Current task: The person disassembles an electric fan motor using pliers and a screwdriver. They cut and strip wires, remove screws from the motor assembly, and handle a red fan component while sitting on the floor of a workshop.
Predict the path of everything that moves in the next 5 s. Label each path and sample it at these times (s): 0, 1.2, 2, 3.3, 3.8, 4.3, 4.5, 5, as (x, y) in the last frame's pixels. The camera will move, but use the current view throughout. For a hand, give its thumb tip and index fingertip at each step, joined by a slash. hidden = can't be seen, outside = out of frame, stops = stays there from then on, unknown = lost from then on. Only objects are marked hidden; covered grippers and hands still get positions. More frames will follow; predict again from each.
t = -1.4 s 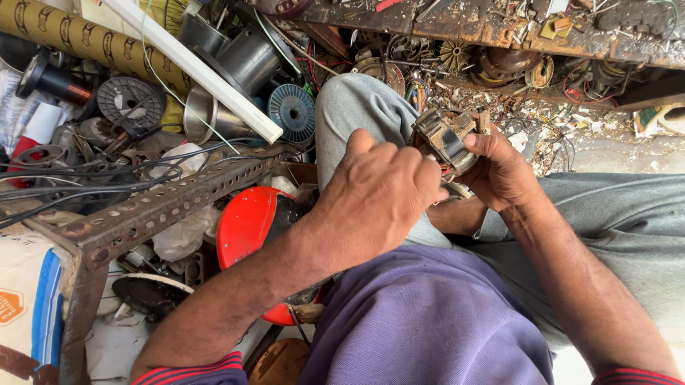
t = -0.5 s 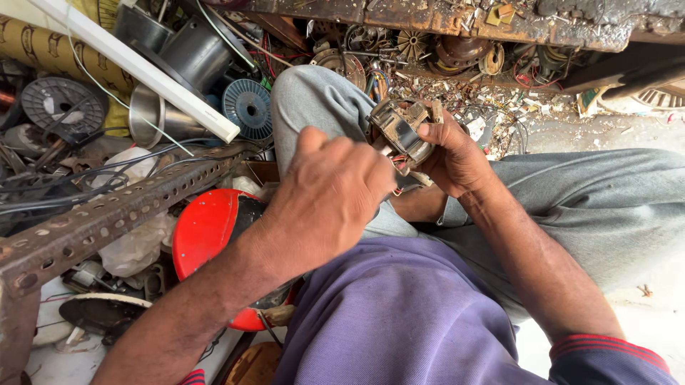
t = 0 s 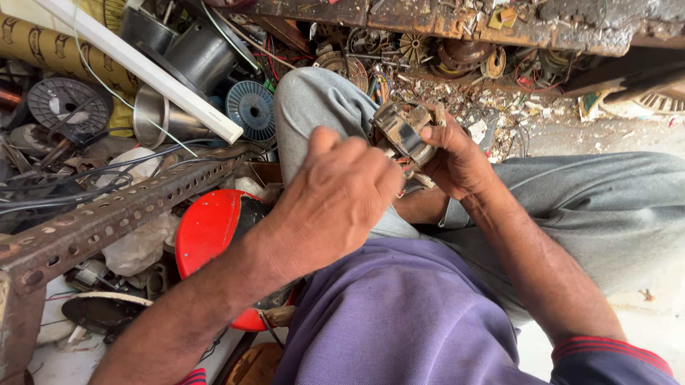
metal fan motor on black and red stand: (407, 135) hidden (419, 159) (422, 160) (417, 156) (416, 161) (421, 165) (422, 168)
yellow-handled screwdriver: (387, 155) hidden (414, 106) (427, 114) hidden hidden hidden hidden
left hand: (377, 185)/(378, 186) (459, 99)/(462, 73) (407, 125)/(400, 99) (423, 134)/(396, 121) (418, 110)/(419, 101) (427, 103)/(425, 102) (424, 114)/(421, 115) (417, 130)/(439, 103)
right hand: (426, 131)/(407, 106) (413, 165)/(402, 122) (444, 169)/(432, 119) (439, 165)/(426, 126) (437, 162)/(425, 123) (436, 166)/(424, 126) (437, 169)/(427, 127) (440, 178)/(434, 132)

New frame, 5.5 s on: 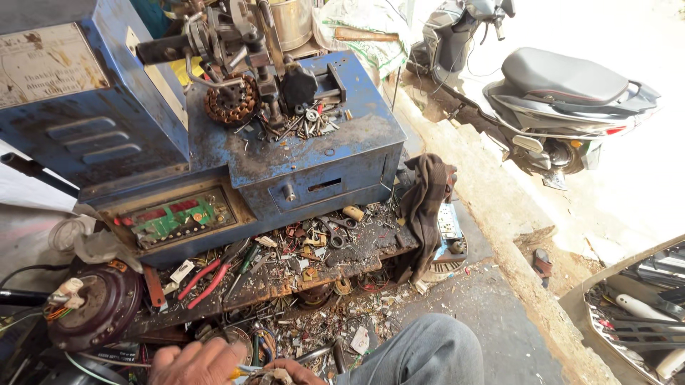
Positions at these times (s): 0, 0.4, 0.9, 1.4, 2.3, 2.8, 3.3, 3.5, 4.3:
metal fan motor on black and red stand: (272, 378) (274, 374) (270, 378) (268, 380) outside stops
left hand: (239, 380)/(229, 352) (240, 376)/(225, 365) (239, 381)/(228, 368) (245, 379)/(232, 366) (236, 378)/(233, 359) (220, 357)/(216, 360) (219, 363)/(217, 362) (225, 362)/(216, 360) (229, 355)/(220, 355)
right hand: (279, 381)/(262, 362) (277, 379)/(262, 362) (279, 379)/(262, 363) (279, 378)/(263, 364) outside/(265, 371) outside/(255, 364) (264, 381)/(253, 360) stops

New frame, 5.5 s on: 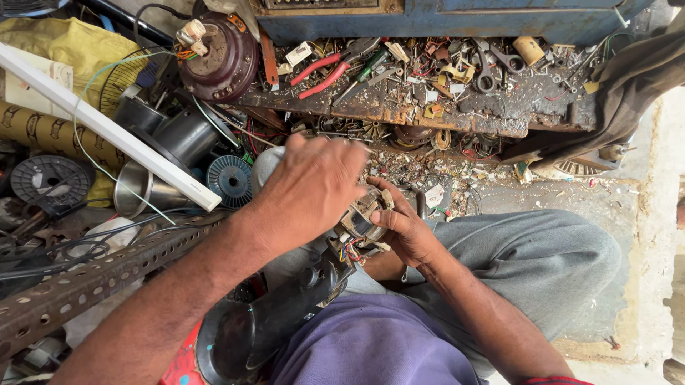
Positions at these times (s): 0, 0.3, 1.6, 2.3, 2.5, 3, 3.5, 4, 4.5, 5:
left hand: (360, 187)/(354, 174) (360, 181)/(345, 173) (364, 187)/(356, 175) (359, 179)/(352, 179) (364, 183)/(350, 178) (363, 181)/(353, 177) (362, 190)/(360, 172) (356, 188)/(360, 178) (355, 191)/(350, 188) (339, 196)/(337, 200)

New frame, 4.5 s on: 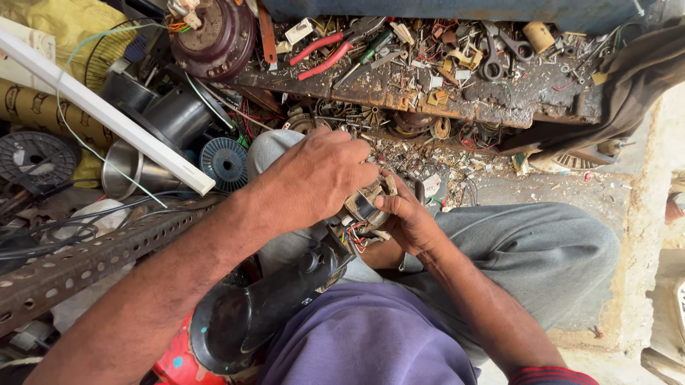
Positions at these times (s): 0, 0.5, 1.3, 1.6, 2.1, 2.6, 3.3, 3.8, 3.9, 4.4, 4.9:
yellow-handled screwdriver: hidden hidden (330, 232) (333, 232) (346, 219) (346, 236) (346, 215) hidden hidden hidden hidden
left hand: (359, 178)/(354, 175) (343, 183)/(341, 187) (329, 240)/(320, 229) (333, 240)/(322, 232) (334, 250)/(341, 242) (347, 254)/(337, 242) (347, 250)/(342, 242) (341, 249)/(345, 243) (350, 250)/(339, 237) (340, 251)/(338, 250) (343, 252)/(342, 236)

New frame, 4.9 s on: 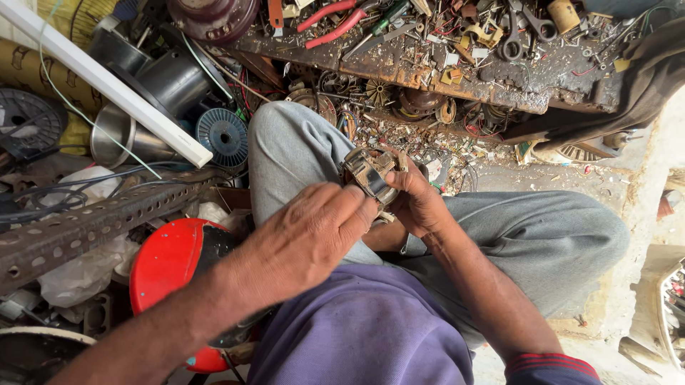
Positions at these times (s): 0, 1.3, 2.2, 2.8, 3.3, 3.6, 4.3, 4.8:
left hand: (359, 231)/(358, 214) (358, 230)/(351, 225) (372, 229)/(360, 213) (357, 228)/(366, 215) (358, 229)/(360, 215) (351, 225)/(354, 221) (354, 229)/(355, 225) (355, 230)/(357, 216)

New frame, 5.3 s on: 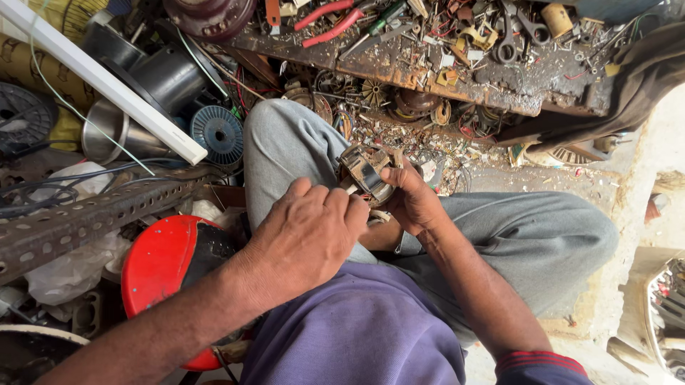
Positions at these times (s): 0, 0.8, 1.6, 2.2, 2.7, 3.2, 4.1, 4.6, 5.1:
yellow-handled screwdriver: (350, 191) (349, 189) (353, 194) (365, 210) (358, 192) (354, 191) (346, 211) (349, 210) (355, 197)
left hand: (351, 227)/(348, 220) (341, 224)/(333, 218) (327, 232)/(338, 228) (346, 238)/(358, 223) (362, 232)/(355, 219) (343, 237)/(344, 232) (348, 236)/(336, 214) (348, 227)/(335, 220) (350, 231)/(344, 218)

